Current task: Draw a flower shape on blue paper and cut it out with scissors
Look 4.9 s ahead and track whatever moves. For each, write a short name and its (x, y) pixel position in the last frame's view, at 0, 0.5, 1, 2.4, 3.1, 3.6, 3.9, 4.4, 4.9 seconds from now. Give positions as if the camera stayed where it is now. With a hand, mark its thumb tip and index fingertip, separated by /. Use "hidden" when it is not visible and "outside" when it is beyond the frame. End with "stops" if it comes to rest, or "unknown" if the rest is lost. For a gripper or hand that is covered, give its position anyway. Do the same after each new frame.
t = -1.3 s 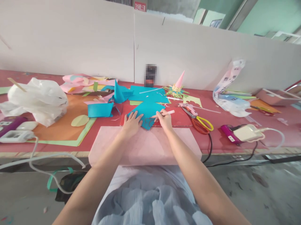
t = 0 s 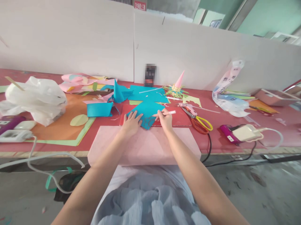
pink marker pen: (165, 114) (163, 114) (163, 114) (172, 114) (163, 114) (160, 115) (161, 115) (163, 114) (160, 115)
right hand: (159, 111)/(161, 115) (156, 111)/(159, 116) (157, 111)/(159, 116) (168, 108)/(166, 110) (160, 110)/(158, 110) (156, 112)/(154, 110) (157, 112)/(155, 110) (160, 111)/(159, 108) (157, 112)/(155, 112)

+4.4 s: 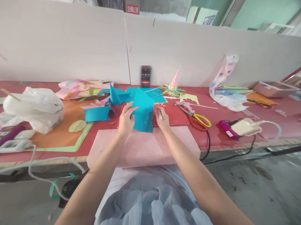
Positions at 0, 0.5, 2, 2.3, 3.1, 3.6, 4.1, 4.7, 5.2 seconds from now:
blue paper sheet with flower drawing: (142, 112) (140, 118) stops
left hand: (131, 115)/(138, 108) (135, 121)/(138, 114) unknown
right hand: (156, 111)/(155, 108) (153, 112)/(152, 112) (152, 112)/(156, 116) (153, 112)/(156, 116) (154, 112)/(157, 116) stops

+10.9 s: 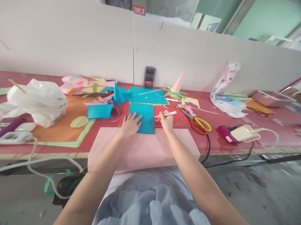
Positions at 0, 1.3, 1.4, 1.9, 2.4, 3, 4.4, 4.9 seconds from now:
pink marker pen: (166, 115) (165, 116) (166, 115) (165, 115) (164, 115) (166, 115) (125, 109) (122, 111)
right hand: (161, 113)/(163, 117) (160, 114)/(162, 118) (160, 114)/(162, 118) (159, 115)/(162, 118) (159, 114)/(161, 118) (160, 114)/(163, 118) (155, 118)/(150, 113) (192, 122)/(187, 118)

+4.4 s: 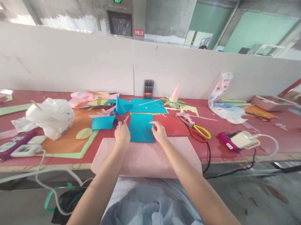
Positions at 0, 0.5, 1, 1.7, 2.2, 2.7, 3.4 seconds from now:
blue paper sheet with flower drawing: (141, 128) (141, 128) (141, 128) (142, 126) (146, 113) (150, 122) (154, 118)
scissors with yellow and red handles: (195, 129) (195, 128) (192, 126) (192, 119) (182, 120) (179, 119) (183, 118)
left hand: (124, 127)/(126, 120) (123, 127)/(124, 119) (136, 126)/(138, 122) (140, 137)/(146, 131) (136, 121)/(143, 118) (135, 126)/(141, 126) (142, 124)/(135, 118)
right hand: (154, 127)/(149, 123) (190, 130)/(185, 126) (193, 129)/(198, 129) (187, 123)/(188, 126) (173, 118)/(173, 125) (167, 117)/(170, 120) (171, 117)/(176, 119)

